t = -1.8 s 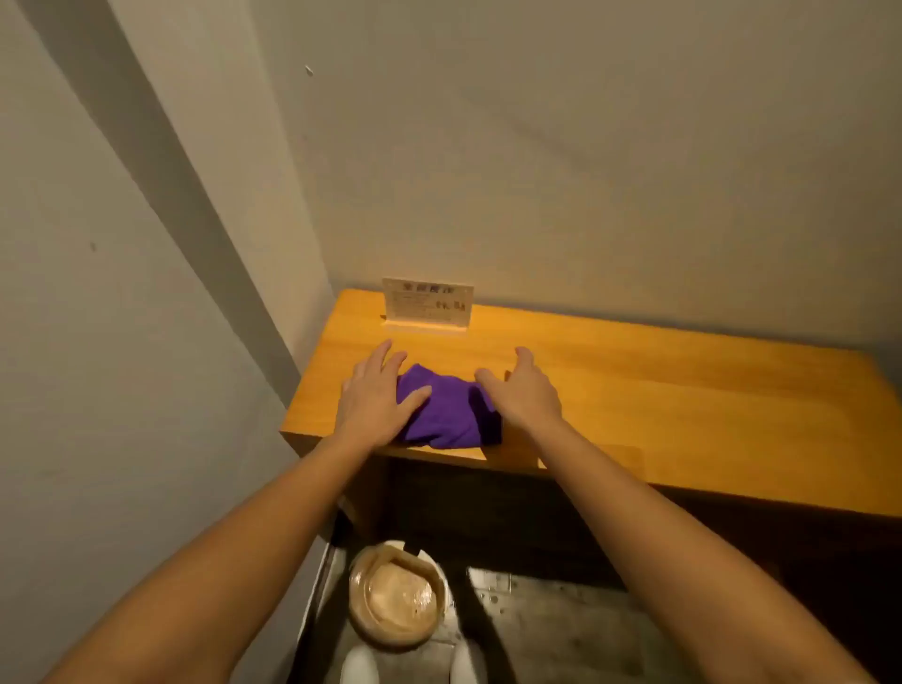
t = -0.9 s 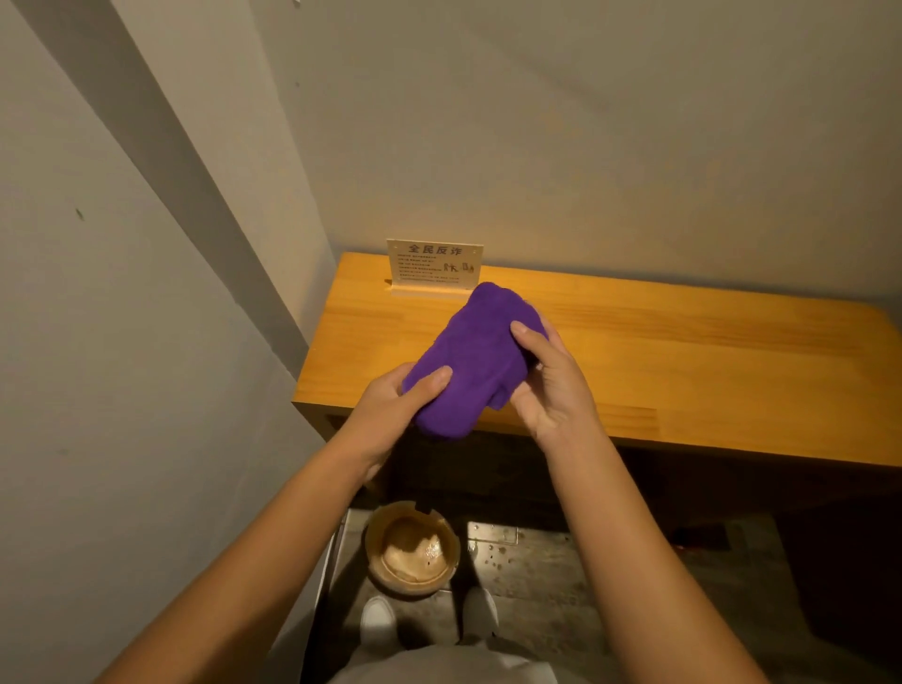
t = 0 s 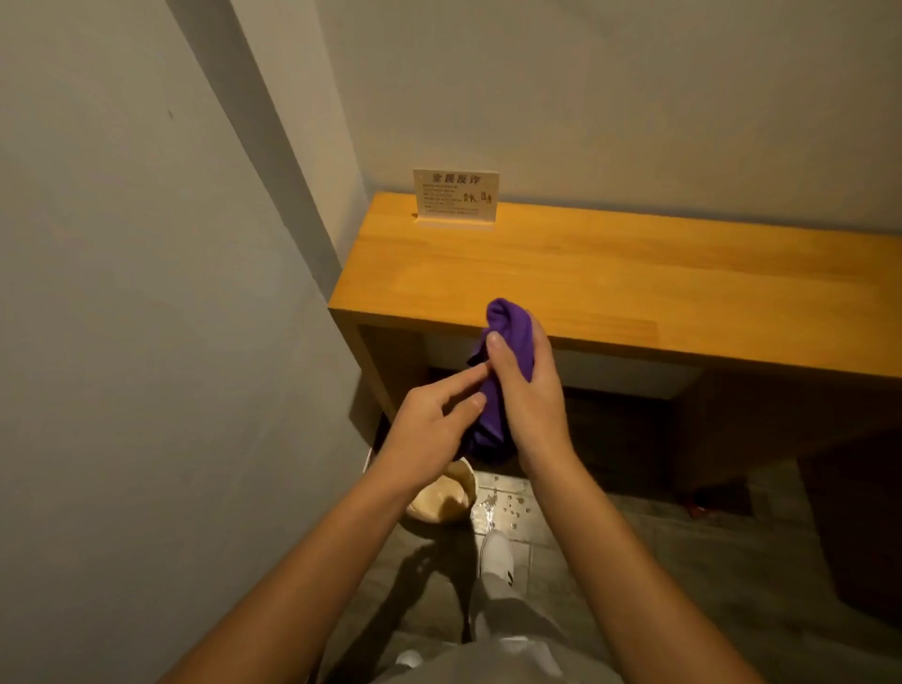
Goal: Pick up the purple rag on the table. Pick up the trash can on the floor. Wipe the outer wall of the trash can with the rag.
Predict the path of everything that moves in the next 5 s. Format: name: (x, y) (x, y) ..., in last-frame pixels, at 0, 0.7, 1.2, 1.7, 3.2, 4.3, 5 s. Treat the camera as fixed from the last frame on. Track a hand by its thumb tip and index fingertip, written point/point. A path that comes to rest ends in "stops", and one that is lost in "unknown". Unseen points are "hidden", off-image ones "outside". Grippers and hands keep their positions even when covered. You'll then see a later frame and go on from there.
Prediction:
purple rag: (502, 374) (522, 567) (535, 542) (499, 514) (484, 514) (476, 521) (467, 521)
beige plastic trash can: (440, 492) (440, 492) (440, 492) (434, 490) (450, 518) (442, 521) (444, 528)
left hand: (479, 394)/(495, 361) (427, 542)/(407, 483) (466, 537)/(457, 505) (452, 535)/(458, 504) (447, 503)/(446, 504) (429, 514)/(428, 516) (437, 519)/(437, 524)
right hand: (487, 339)/(518, 312) (518, 530)/(545, 489) (531, 530)/(548, 498) (498, 507)/(512, 486) (483, 501)/(491, 484) (477, 489)/(475, 486) (472, 498)/(470, 485)

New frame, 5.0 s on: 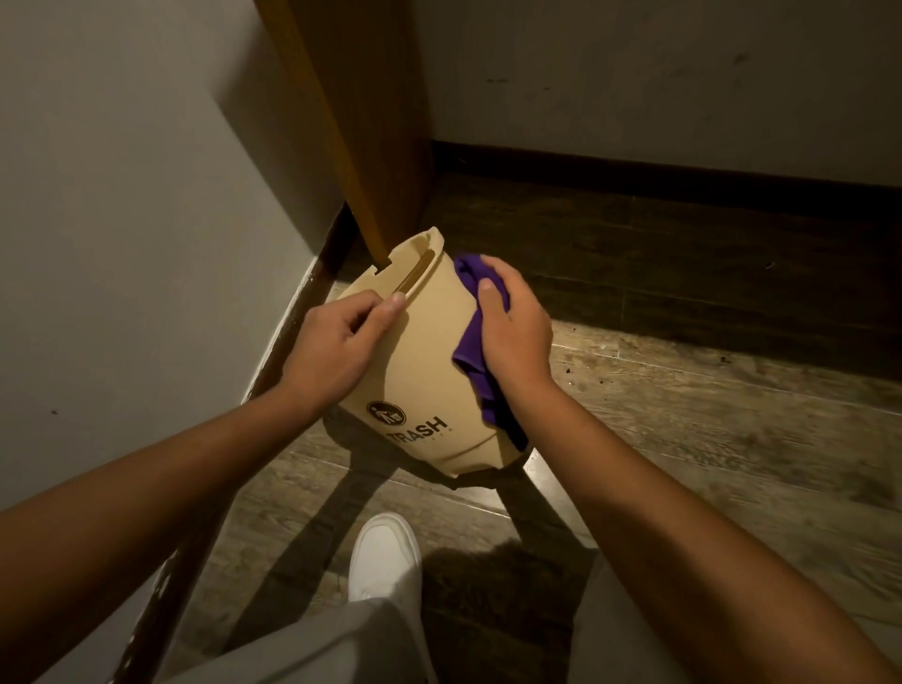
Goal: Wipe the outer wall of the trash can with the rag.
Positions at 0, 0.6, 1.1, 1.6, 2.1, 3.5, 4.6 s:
purple rag: (479, 338) (445, 356) (507, 391) (545, 350) (509, 347) (465, 339) (535, 411)
beige plastic trash can: (426, 361) (428, 352) (416, 354) (442, 342) (410, 319) (433, 346) (435, 343)
left hand: (393, 297)/(398, 323) (394, 263)/(405, 290) (367, 256)/(372, 291) (432, 253)/(431, 231) (463, 397)/(466, 367) (403, 296)/(408, 316) (402, 290)/(399, 321)
right hand: (493, 278)/(491, 257) (425, 329)/(443, 293) (526, 346)/(536, 333) (575, 301)/(581, 293) (533, 301)/(543, 292) (434, 312)/(444, 282) (573, 364)/(589, 363)

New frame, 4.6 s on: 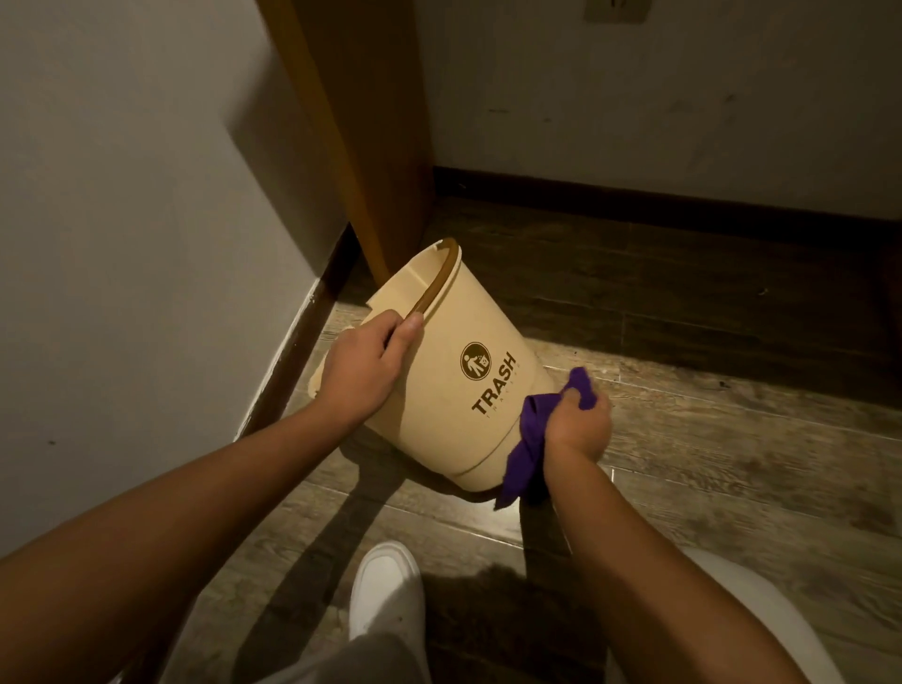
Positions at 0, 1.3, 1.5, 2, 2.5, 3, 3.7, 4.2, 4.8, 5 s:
purple rag: (538, 434) (535, 433) (518, 421) (529, 409) (524, 399) (488, 335) (453, 363) (507, 455) (497, 330) (480, 350)
beige plastic trash can: (444, 369) (450, 371) (451, 370) (448, 359) (421, 373) (424, 364) (420, 357) (436, 361) (440, 360) (442, 353)
left hand: (412, 317)/(408, 346) (409, 288)/(415, 325) (413, 290)/(412, 324) (428, 325)/(420, 349) (411, 307)/(417, 327) (416, 301)/(421, 337) (406, 287)/(397, 320) (412, 293)/(403, 325) (427, 296)/(415, 327) (422, 283)/(412, 322)
right hand: (576, 388)/(591, 386) (532, 385)/(538, 371) (537, 370)/(543, 363) (551, 356)/(560, 348) (535, 345)/(554, 332) (514, 276)/(523, 252) (468, 302)/(478, 285) (534, 390)/(523, 392) (478, 300)/(488, 274) (436, 344)/(440, 312)

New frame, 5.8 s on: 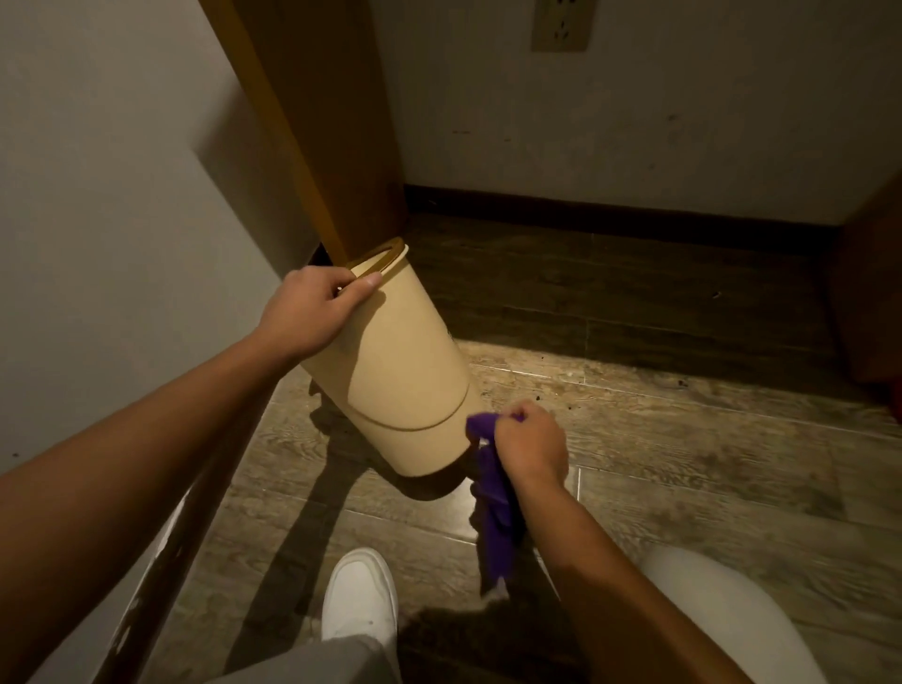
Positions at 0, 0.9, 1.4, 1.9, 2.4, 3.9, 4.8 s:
purple rag: (495, 487) (514, 376) (506, 381) (474, 365) (416, 358) (493, 385) (463, 365)
beige plastic trash can: (395, 361) (388, 339) (392, 341) (393, 335) (389, 328) (389, 373) (381, 366)
left hand: (378, 274)/(374, 291) (331, 287)/(351, 306) (353, 287)/(366, 315) (366, 279)/(375, 314) (360, 267)/(363, 312) (332, 278)/(342, 320) (361, 315)/(371, 323)
right hand: (509, 424)/(500, 422) (517, 318)/(523, 309) (500, 351)/(506, 339) (449, 335)/(464, 308) (367, 378)/(351, 340) (488, 344)/(500, 330) (476, 326)/(487, 306)

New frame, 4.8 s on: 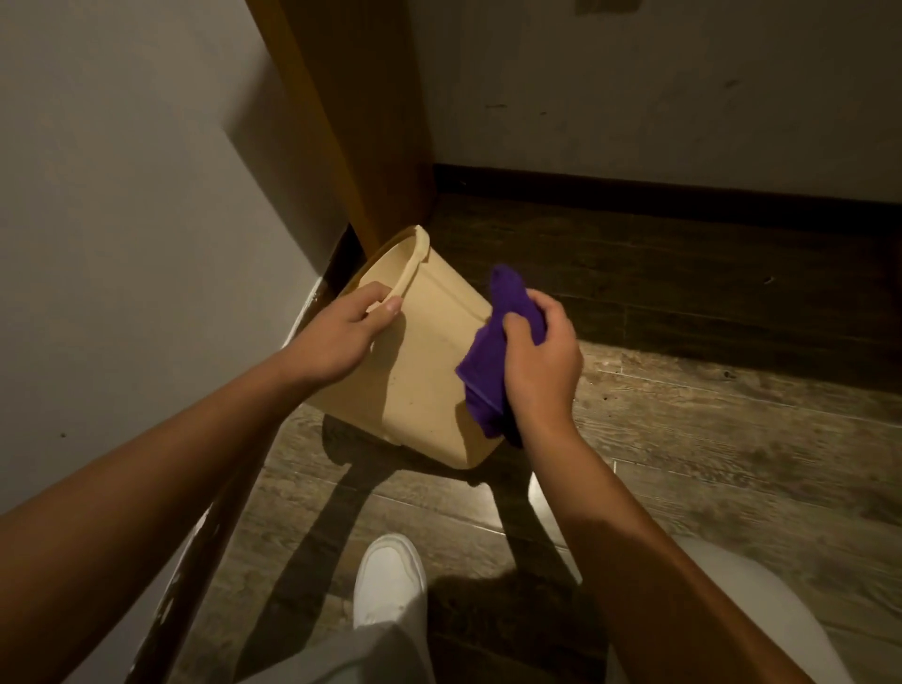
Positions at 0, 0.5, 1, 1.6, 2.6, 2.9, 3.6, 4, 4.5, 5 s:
purple rag: (499, 353) (438, 317) (495, 357) (528, 330) (430, 465) (440, 447) (430, 361) (491, 396) (505, 374) (403, 329)
beige plastic trash can: (414, 353) (420, 342) (409, 348) (418, 344) (410, 339) (408, 325) (406, 352) stops
left hand: (395, 299)/(405, 307) (391, 278)/(413, 276) (362, 275)/(381, 283) (376, 269)/(392, 273) (351, 257)/(357, 258) (397, 271)/(408, 303) (366, 296)/(387, 327) (344, 293)/(367, 318) (369, 256)/(367, 261) (345, 260)/(370, 294)
right hand: (514, 311)/(526, 291) (400, 297)/(418, 261) (469, 336)/(490, 311) (536, 319)/(553, 296) (426, 442)/(437, 415) (447, 407)/(463, 390) (414, 343)/(427, 316) (504, 356)/(517, 348) (521, 330)/(535, 321) (380, 303)/(392, 274)

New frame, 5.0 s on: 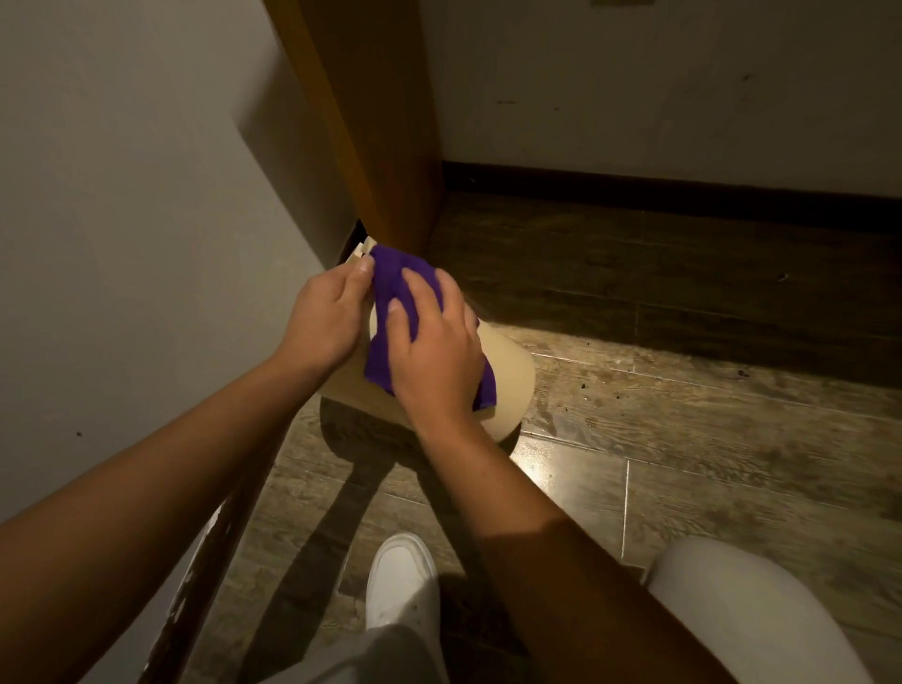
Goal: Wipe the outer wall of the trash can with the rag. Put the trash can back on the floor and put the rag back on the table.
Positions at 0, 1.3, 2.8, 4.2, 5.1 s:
purple rag: (421, 327) (545, 376) (525, 357) (565, 291) hidden
beige plastic trash can: (420, 350) (414, 333) (389, 314) (369, 318) (369, 318)
left hand: (364, 258)/(389, 292) (372, 304)/(377, 321) (390, 282)/(383, 272) (557, 181)/(558, 234) unknown
right hand: (399, 302)/(410, 272) (573, 337)/(578, 333) (533, 308)/(543, 302) (513, 242)/(539, 121) unknown

